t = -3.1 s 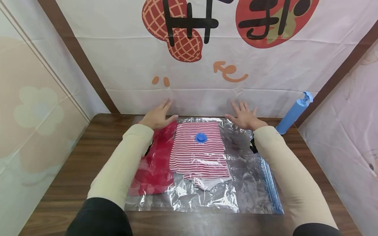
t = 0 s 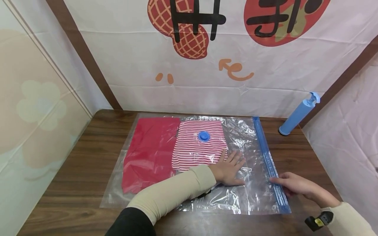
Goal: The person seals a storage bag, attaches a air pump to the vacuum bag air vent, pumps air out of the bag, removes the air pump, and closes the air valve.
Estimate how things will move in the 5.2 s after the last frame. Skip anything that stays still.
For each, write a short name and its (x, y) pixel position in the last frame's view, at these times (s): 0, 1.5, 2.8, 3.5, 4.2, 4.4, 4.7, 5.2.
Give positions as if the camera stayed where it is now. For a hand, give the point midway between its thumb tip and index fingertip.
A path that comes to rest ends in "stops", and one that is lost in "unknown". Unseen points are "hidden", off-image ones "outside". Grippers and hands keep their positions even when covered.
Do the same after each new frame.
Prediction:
right hand: (266, 184) (249, 159) (228, 144) (219, 142) (218, 142) (218, 141) (218, 143) (217, 145)

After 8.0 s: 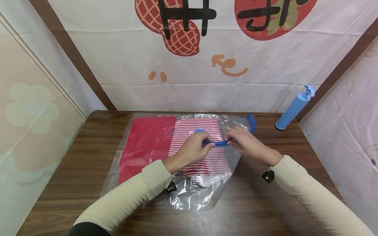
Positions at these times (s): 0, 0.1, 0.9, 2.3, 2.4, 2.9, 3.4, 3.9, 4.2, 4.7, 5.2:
left hand: (205, 145) (205, 145) (203, 143) (206, 156) (206, 157) (205, 158) (203, 158) (202, 158) (201, 159) (200, 159) (203, 150)
right hand: (218, 142) (218, 141) (218, 142) (216, 148) (215, 148) (218, 147) (216, 145) (217, 143) (217, 141) (217, 141) (210, 138)

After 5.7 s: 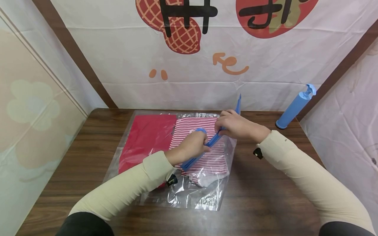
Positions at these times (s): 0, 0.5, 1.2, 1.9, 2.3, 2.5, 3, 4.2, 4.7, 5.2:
left hand: (200, 149) (201, 149) (203, 145) (202, 144) (201, 144) (201, 144) (204, 140) (204, 142) (208, 137) (209, 136)
right hand: (210, 135) (209, 136) (211, 136) (211, 132) (211, 131) (211, 131) (210, 134) (213, 128) stops

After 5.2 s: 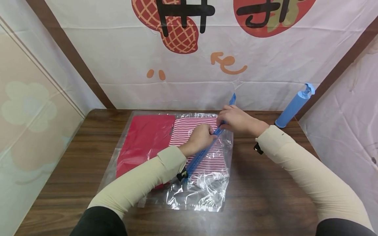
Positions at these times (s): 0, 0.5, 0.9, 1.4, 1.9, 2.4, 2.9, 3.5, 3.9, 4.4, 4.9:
left hand: (207, 136) (208, 132) (208, 133) (205, 134) (208, 130) (207, 130) (208, 127) (207, 128) (210, 124) stops
right hand: (211, 128) (211, 128) (211, 127) (213, 122) (213, 121) (212, 120) (214, 119) stops

